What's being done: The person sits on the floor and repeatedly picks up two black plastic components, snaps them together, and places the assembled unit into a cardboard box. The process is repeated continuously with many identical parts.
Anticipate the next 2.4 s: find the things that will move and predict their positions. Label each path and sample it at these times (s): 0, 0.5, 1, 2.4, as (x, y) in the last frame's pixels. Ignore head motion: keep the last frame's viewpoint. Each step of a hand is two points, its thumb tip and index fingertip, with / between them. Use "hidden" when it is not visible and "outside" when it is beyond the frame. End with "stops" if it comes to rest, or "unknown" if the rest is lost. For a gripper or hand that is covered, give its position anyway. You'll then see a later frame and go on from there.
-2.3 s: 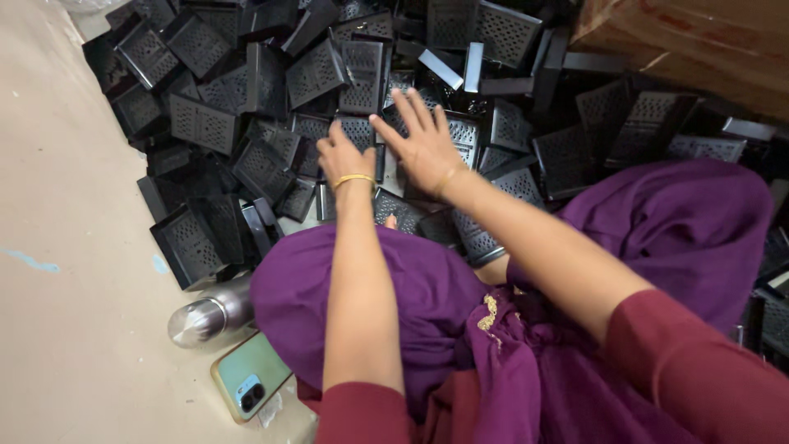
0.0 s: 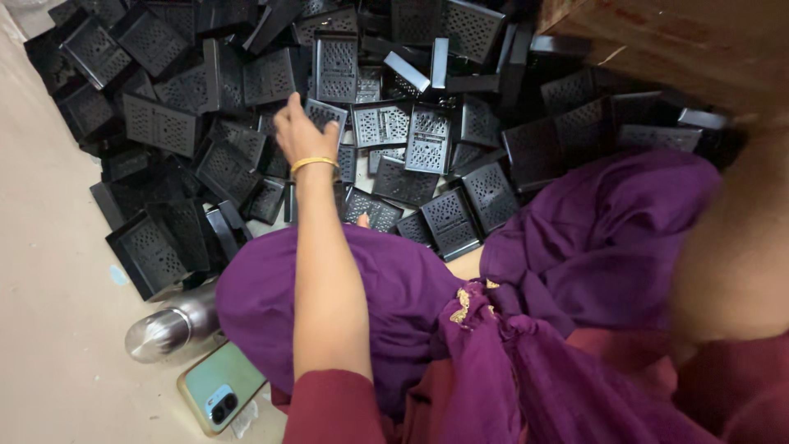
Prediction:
black perforated plastic tray: (323, 126) (310, 116) (315, 146) (389, 152)
black perforated plastic tray: (404, 183) (390, 183) (337, 119) (404, 146)
left hand: (338, 121)/(292, 79) (325, 127)/(287, 92) (262, 113)/(284, 108) (351, 118)/(388, 92)

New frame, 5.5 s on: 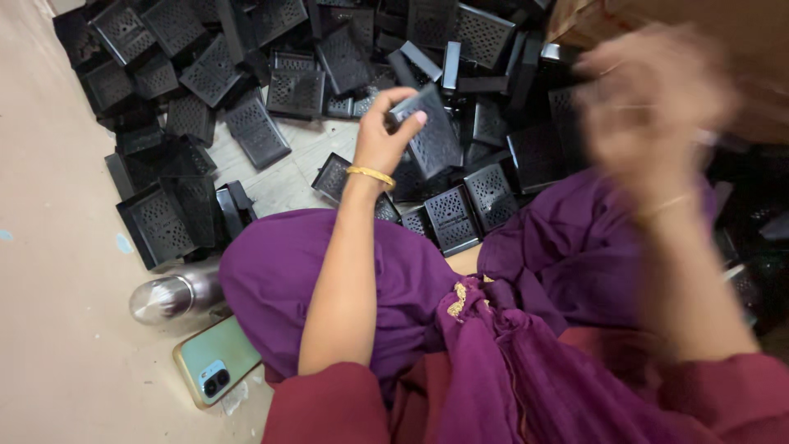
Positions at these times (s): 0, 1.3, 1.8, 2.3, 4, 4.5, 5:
black perforated plastic tray: (428, 132) (415, 158) (451, 137) (452, 143) hidden hidden hidden
black perforated plastic tray: hidden (426, 159) (470, 141) (468, 146) hidden hidden hidden
black perforated plastic tray: (258, 131) (258, 131) (258, 131) (258, 131) (261, 137) (277, 132) (368, 119)
left hand: (425, 118)/(415, 95) (408, 107)/(420, 96) (459, 179)/(462, 92) (466, 175)/(465, 106) (294, 139)/(254, 111) (300, 133)/(260, 107) (340, 92)/(342, 64)
right hand: (561, 105)/(608, 32) (408, 179)/(438, 107) (454, 185)/(475, 97) (453, 183)/(489, 84) unknown

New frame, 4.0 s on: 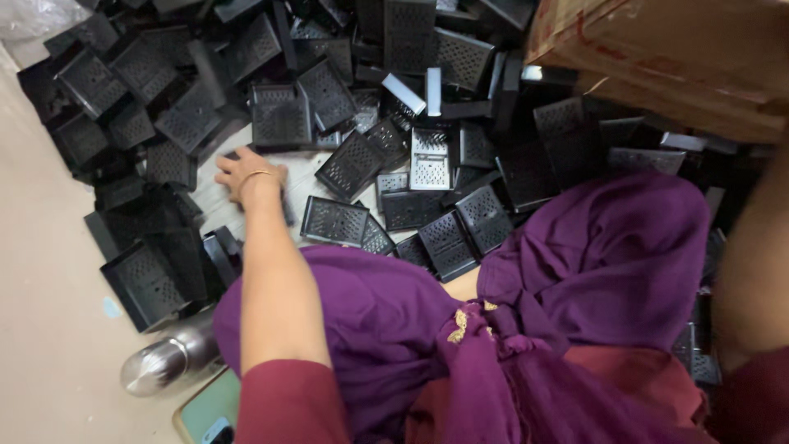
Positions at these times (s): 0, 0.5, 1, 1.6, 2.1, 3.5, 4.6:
black perforated plastic tray: (247, 166) (262, 160) (353, 149) (407, 170) (426, 167) hidden hidden
black perforated plastic tray: (430, 158) (430, 158) (430, 158) (462, 137) (444, 167) hidden hidden
black perforated plastic tray: hidden hidden hidden (316, 191) (316, 191) (324, 173) (334, 155)
left hand: (280, 166)/(236, 143) (285, 160)/(243, 138) (322, 130)/(322, 100) (379, 157)/(382, 128) (413, 175)/(412, 133) (333, 195)/(317, 147) (289, 128)/(319, 105)

